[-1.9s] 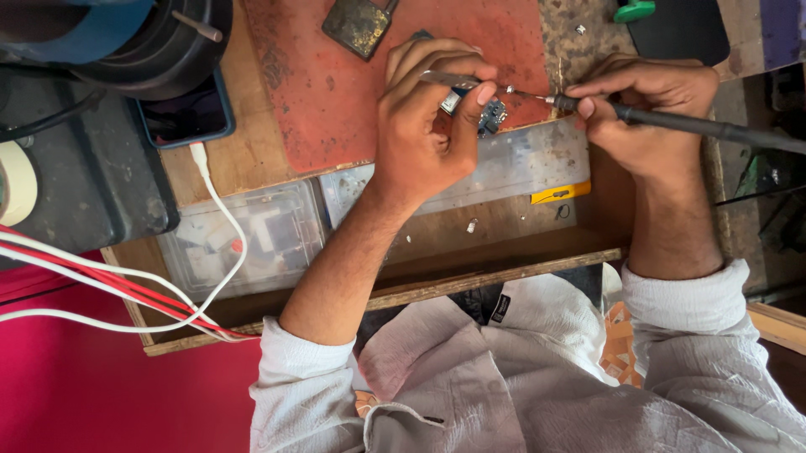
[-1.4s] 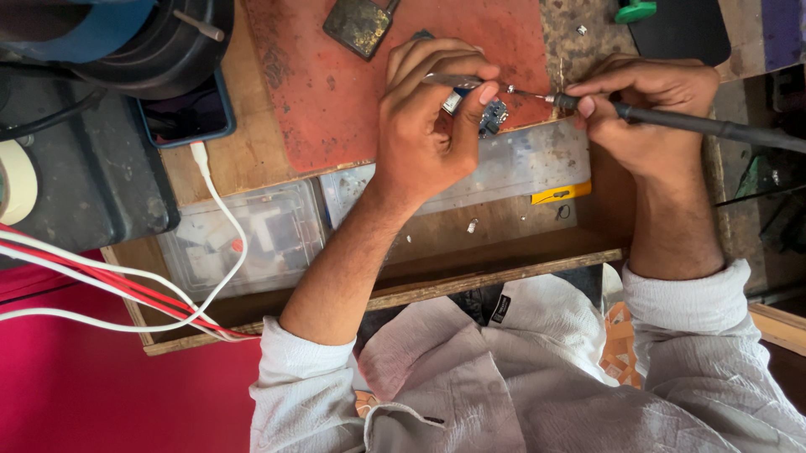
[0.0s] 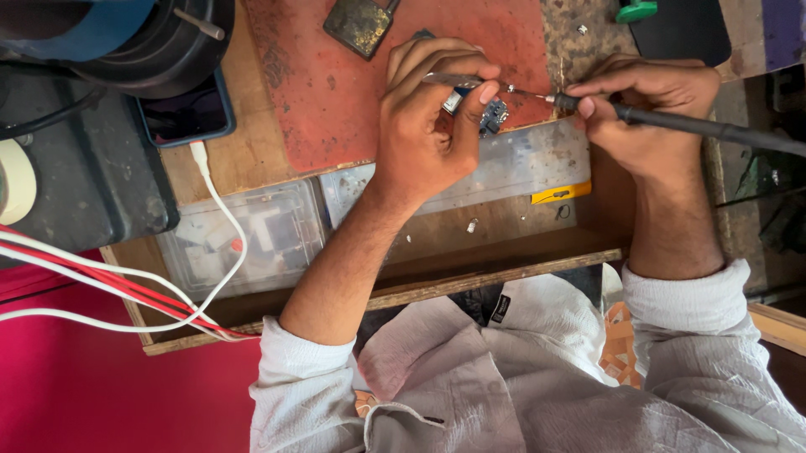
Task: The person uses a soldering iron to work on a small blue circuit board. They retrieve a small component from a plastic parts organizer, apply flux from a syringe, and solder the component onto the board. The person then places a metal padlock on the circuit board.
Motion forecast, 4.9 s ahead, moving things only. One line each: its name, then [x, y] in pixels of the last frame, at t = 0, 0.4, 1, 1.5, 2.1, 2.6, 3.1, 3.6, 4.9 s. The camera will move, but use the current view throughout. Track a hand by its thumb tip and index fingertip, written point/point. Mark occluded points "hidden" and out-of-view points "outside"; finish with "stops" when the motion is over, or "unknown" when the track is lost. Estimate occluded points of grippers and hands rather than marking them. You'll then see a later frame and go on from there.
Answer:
metal tweezers: [461, 82] [462, 82] [463, 83] [445, 70] [444, 56] [478, 32] [486, 47] stops
wooden drawer: [378, 248] [378, 248] [378, 248] [378, 248] [378, 248] [378, 248] [378, 248] [378, 248] [404, 151]
left hand: [492, 83]/[489, 79] [493, 83]/[488, 80] [494, 86]/[489, 79] [467, 69]/[461, 48] [446, 40]/outside [415, 59]/[442, 10] [430, 53]/[446, 38] [337, 311]/[339, 320] [324, 174]/[324, 180]
right hand: [576, 93]/[576, 90] [576, 95]/[577, 93] [576, 96]/[577, 92] [803, 25]/[787, 34] outside [760, 17]/[737, 28] [737, 23]/[710, 36] [614, 268]/[597, 258] [503, 138]/[528, 138]

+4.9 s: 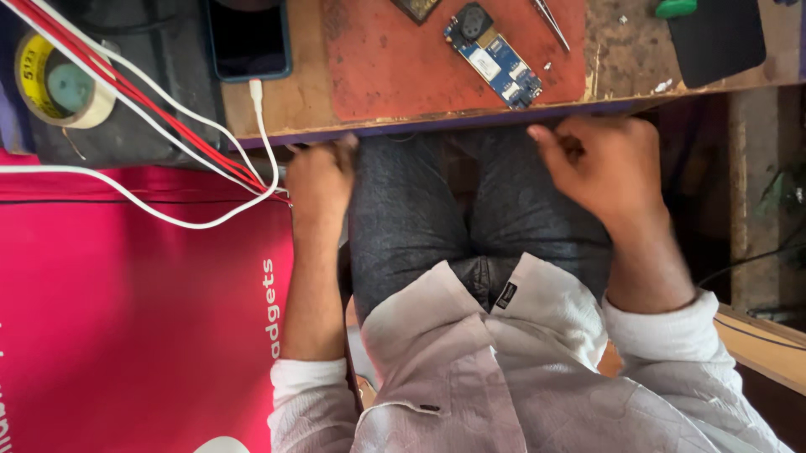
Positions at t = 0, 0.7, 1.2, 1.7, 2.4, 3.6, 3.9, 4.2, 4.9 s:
small blue circuit board: [492, 57] [475, 75] [477, 77] [476, 80] [473, 72] stops
metal padlock: [417, 6] [417, 6] [429, 7] [448, 35] [478, 79] stops
tiny silver component: [547, 65] [547, 65] [547, 65] hidden hidden [532, 75] [535, 85] [538, 95] hidden
left hand: [354, 143]/[353, 149] [470, 147]/[461, 105] [471, 131]/[472, 115] [466, 136]/[475, 116] [461, 134]/[456, 118] [466, 150]/[453, 118] [454, 140]/[448, 121] stops
right hand: [540, 130]/[565, 133] [557, 58]/[554, 40] [478, 19]/[510, 10] unknown

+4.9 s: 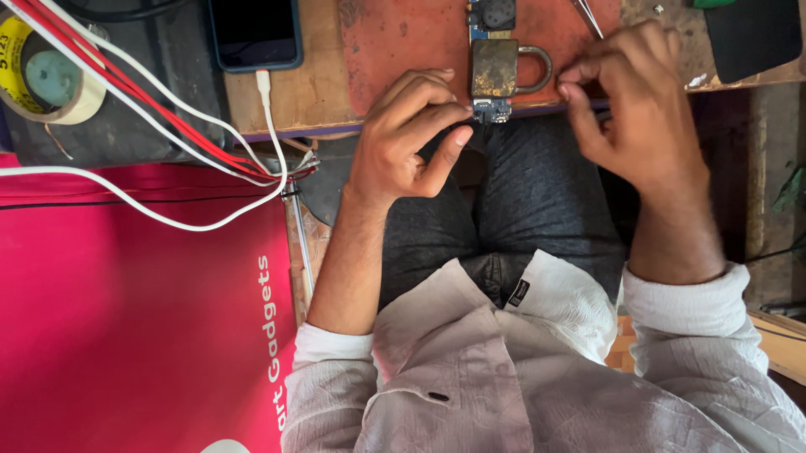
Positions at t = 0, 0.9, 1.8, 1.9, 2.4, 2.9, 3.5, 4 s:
metal tweezers: [588, 16] [588, 16] [588, 16] [588, 16] [588, 16] [588, 16] [571, 11] [559, 7]
left hand: [470, 130]/[464, 114] [469, 131]/[461, 118] [473, 131]/[463, 119] [483, 136]/[469, 115] [484, 131]/[472, 123] [482, 131]/[472, 123] [484, 130]/[472, 122] [484, 131]/[480, 123]
right hand: [568, 90]/[579, 86] [499, 128]/[510, 123] [497, 135]/[509, 124] [498, 133]/[510, 124] [497, 75]/[511, 66] [472, 56]/[480, 48] [537, 14]/[546, 19] [554, 3]/[536, 14]

